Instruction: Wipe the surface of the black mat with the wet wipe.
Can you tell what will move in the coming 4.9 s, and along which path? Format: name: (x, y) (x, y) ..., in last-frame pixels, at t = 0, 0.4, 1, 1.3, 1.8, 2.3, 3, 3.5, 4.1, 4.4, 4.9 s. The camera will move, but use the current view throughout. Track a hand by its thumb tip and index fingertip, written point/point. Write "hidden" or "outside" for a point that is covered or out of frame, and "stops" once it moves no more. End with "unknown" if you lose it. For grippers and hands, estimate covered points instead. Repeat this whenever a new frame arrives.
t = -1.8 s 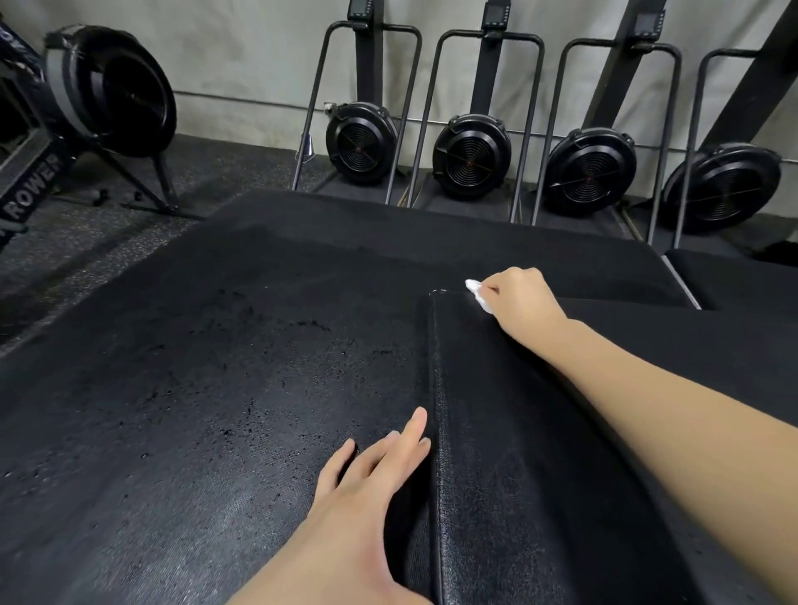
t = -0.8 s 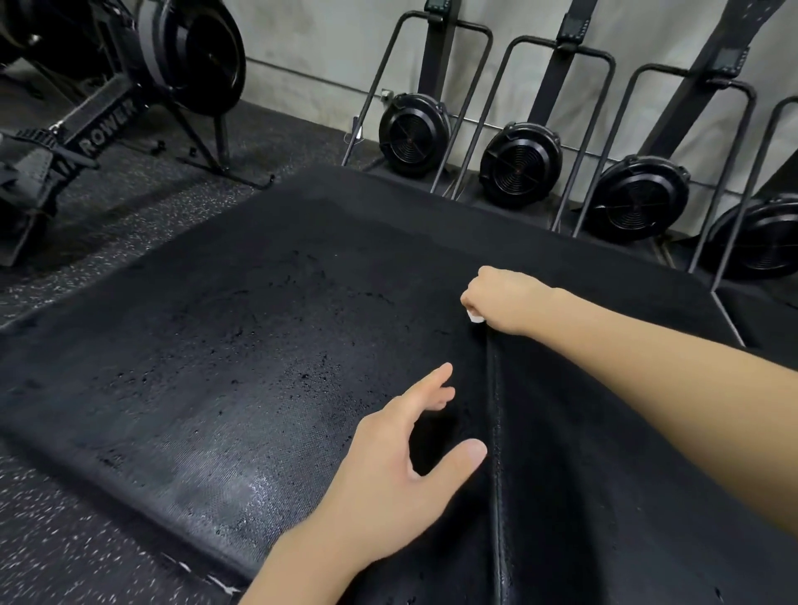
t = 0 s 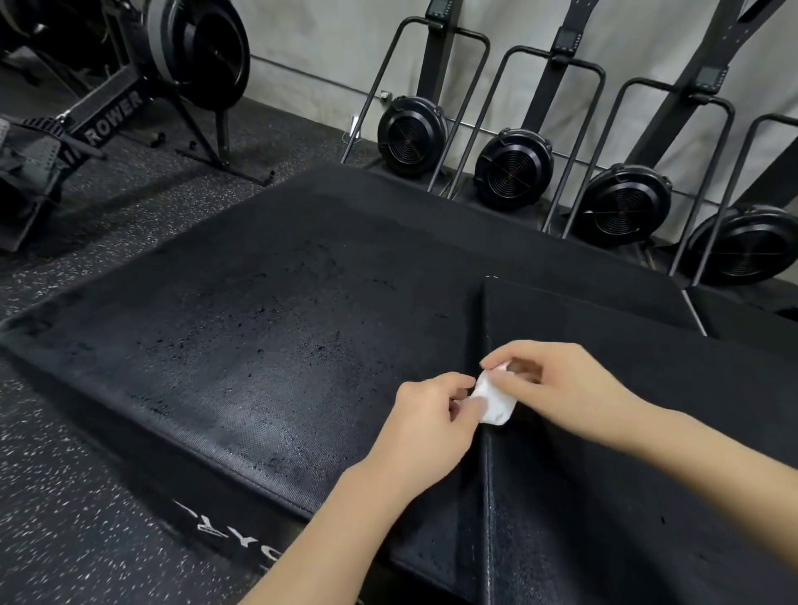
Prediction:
white wet wipe: (494, 397) (500, 353) (502, 280) (503, 322) (504, 470) outside outside outside outside outside outside
left hand: (480, 402)/(484, 394) (473, 356)/(484, 365) (482, 276)/(493, 284) (473, 322)/(479, 331) (474, 470)/(475, 483) outside outside outside outside outside outside
right hand: (492, 375)/(483, 374) (583, 421)/(572, 376) (579, 414)/(568, 374) (570, 412)/(569, 373) (580, 544)/(568, 454) outside/(564, 595) outside/(557, 592) outside/(563, 594) outside/(569, 598) outside/(572, 603) outside

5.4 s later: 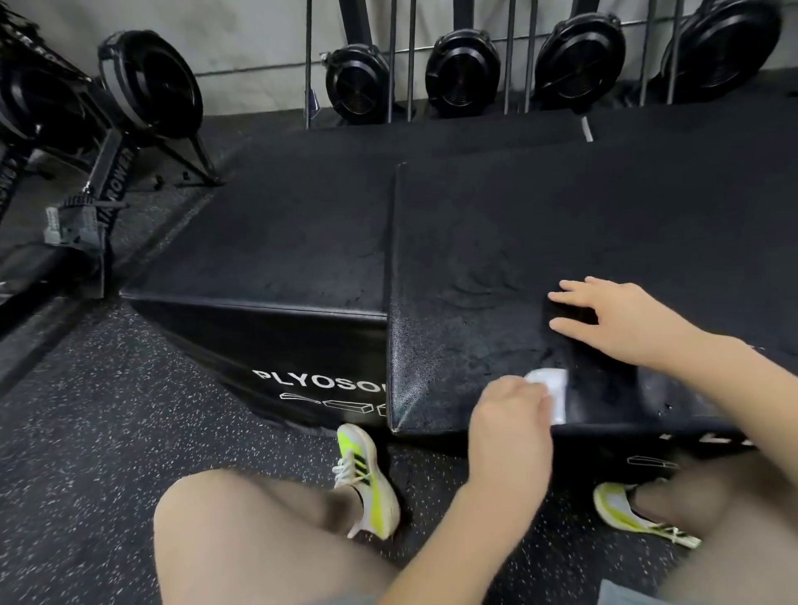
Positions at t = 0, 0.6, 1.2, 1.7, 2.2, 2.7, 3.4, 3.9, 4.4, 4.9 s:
white wet wipe: (547, 394) (566, 372) (540, 338) (522, 306) (502, 286) (511, 263) (455, 202) (466, 198) (459, 185) (456, 165)
left hand: (532, 404)/(533, 424) (536, 408)/(563, 388) (493, 362)/(531, 354) (485, 329)/(523, 304) (464, 301)/(509, 281) (477, 274)/(520, 261) (446, 215)/(462, 210) (449, 210)/(474, 202) (447, 196)/(466, 187) (442, 178)/(454, 157)
right hand: (553, 321)/(548, 293) (555, 323)/(548, 292) (561, 310)/(551, 293) (530, 278)/(526, 245) (527, 279)/(522, 249) (526, 279)/(521, 248) (524, 277)/(517, 248) (513, 222)/(513, 203) (508, 228)/(508, 195) (507, 229)/(508, 195)

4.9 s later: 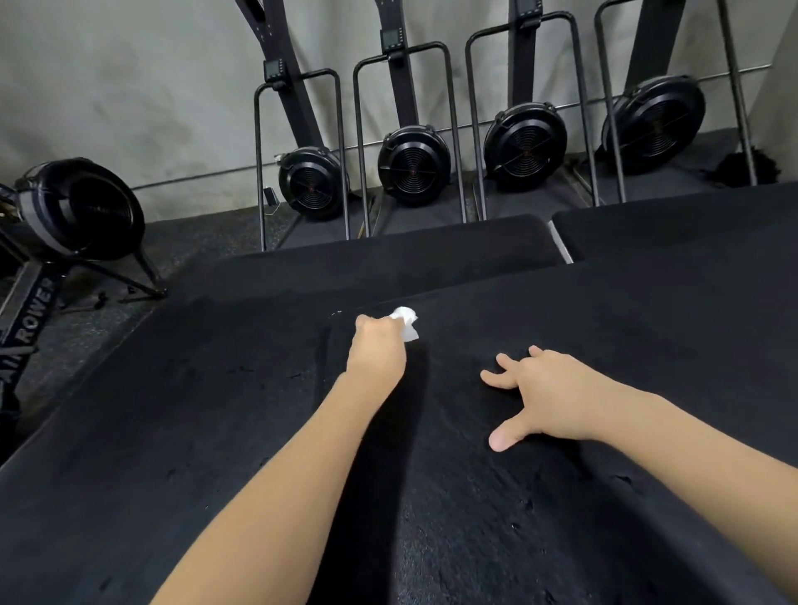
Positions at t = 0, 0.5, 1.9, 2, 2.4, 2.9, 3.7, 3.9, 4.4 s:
white wet wipe: (403, 323) (395, 301) (513, 348) (470, 333) (549, 396) (557, 407) (487, 527) (537, 476) (581, 533)
left hand: (384, 345)/(398, 312) (377, 317)/(388, 298) (490, 355)/(515, 363) (437, 345)/(478, 337) (511, 404)/(552, 402) (537, 426)/(560, 421) outside/(392, 478) outside/(390, 477) outside/(389, 474)
right hand: (488, 444)/(479, 369) (488, 445)/(478, 368) (496, 431)/(507, 393) (515, 431)/(526, 411) (615, 400)/(617, 401) (594, 410)/(566, 388) (489, 527)/(477, 538) (549, 474)/(571, 484) (605, 524)/(641, 562)

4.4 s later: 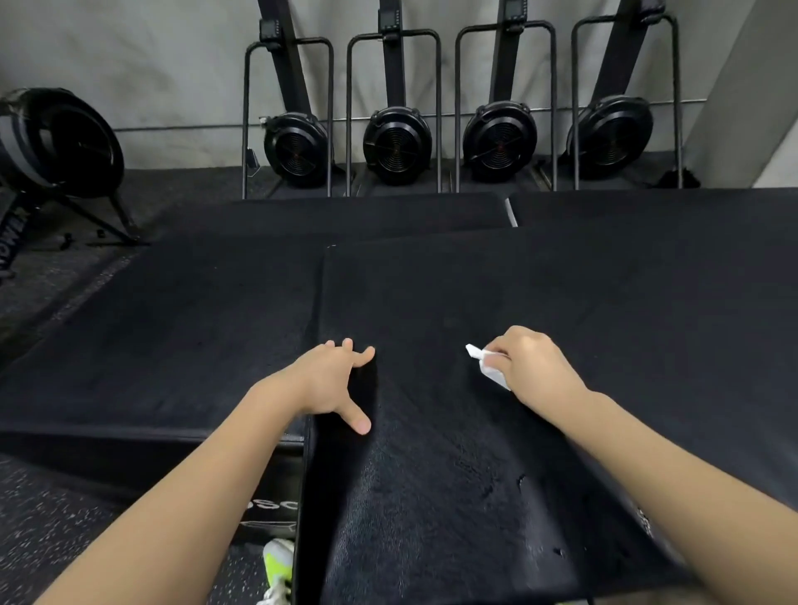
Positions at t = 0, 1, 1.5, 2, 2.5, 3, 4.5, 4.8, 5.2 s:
white wet wipe: (489, 364) (502, 475) (507, 595) (577, 588) (299, 576) (561, 573) (381, 577) (392, 557) (411, 421)
black mat: (567, 368) (567, 368) (567, 368) (567, 368) (567, 368) (596, 362) (557, 348) (523, 352) (523, 352)
left hand: (369, 430)/(371, 340) (369, 429)/(369, 348) outside/(463, 498) outside/(368, 502) (330, 565)/(295, 485) (340, 576)/(329, 487) (333, 594)/(377, 520) (361, 514)/(358, 462) (371, 431)/(377, 352)
right hand: (504, 361)/(518, 372) (509, 466)/(494, 474) outside/(494, 596) outside/(574, 574) (324, 598)/(306, 578) (585, 586)/(561, 564) (408, 577)/(390, 544) (407, 563)/(385, 540) (413, 425)/(397, 426)

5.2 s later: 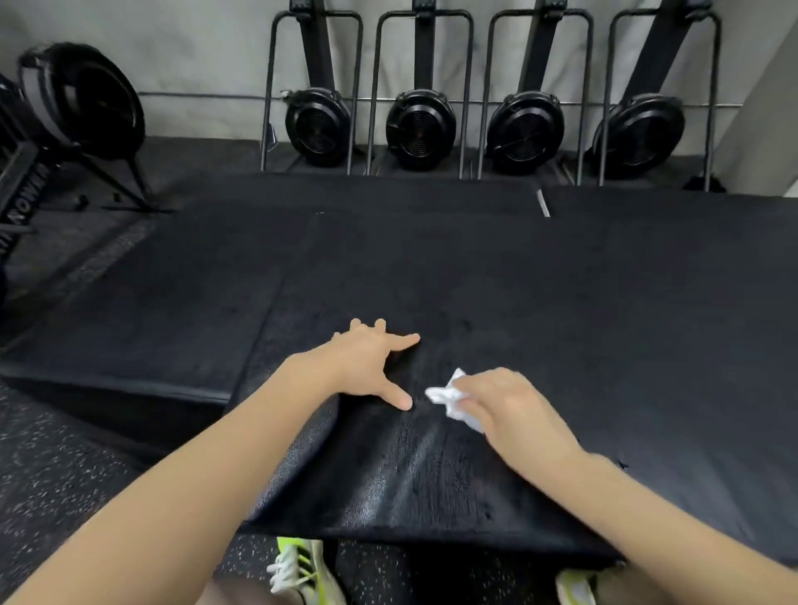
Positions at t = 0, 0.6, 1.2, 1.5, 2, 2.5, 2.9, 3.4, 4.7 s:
white wet wipe: (454, 399) (454, 352) (437, 332) (440, 312) (434, 305) (442, 294) (438, 238) (447, 217) (403, 216)
left hand: (411, 406)/(417, 330) (407, 412)/(394, 316) (404, 414)/(406, 315) (406, 413)/(406, 314) (410, 367)/(405, 308) (413, 334)/(393, 268) (412, 339)/(395, 274) (413, 337)/(416, 266) (427, 313)/(419, 260)
right hand: (455, 403)/(439, 403) (457, 356)/(460, 371) (444, 341)/(441, 349) (448, 313)/(447, 321) (457, 313)/(436, 308) (451, 298)/(440, 300) (450, 242)/(451, 255) (461, 224)/(458, 233) (421, 218)/(408, 212)

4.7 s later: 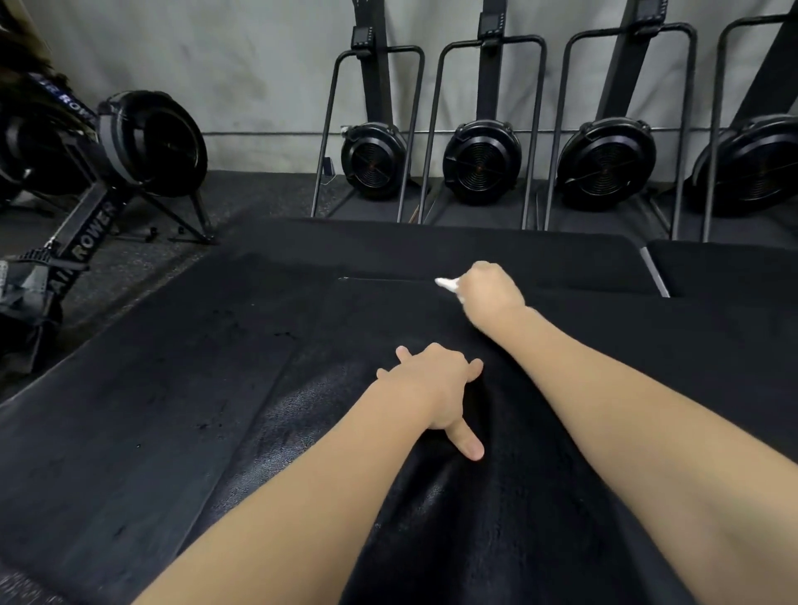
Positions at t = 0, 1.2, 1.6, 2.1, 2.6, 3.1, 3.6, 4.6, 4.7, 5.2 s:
white wet wipe: (450, 287) (543, 343) (545, 331) (560, 408) (572, 492) outside outside outside outside outside
left hand: (478, 461)/(470, 357) (472, 461)/(473, 356) (474, 460)/(475, 354) (479, 447)/(479, 349) (483, 450)/(482, 353) (482, 454)/(465, 367) outside outside outside outside
right hand: (476, 291)/(458, 281) (555, 353)/(545, 355) (557, 338)/(545, 334) (584, 420)/(561, 414) (614, 503)/(576, 507) outside outside outside outside outside

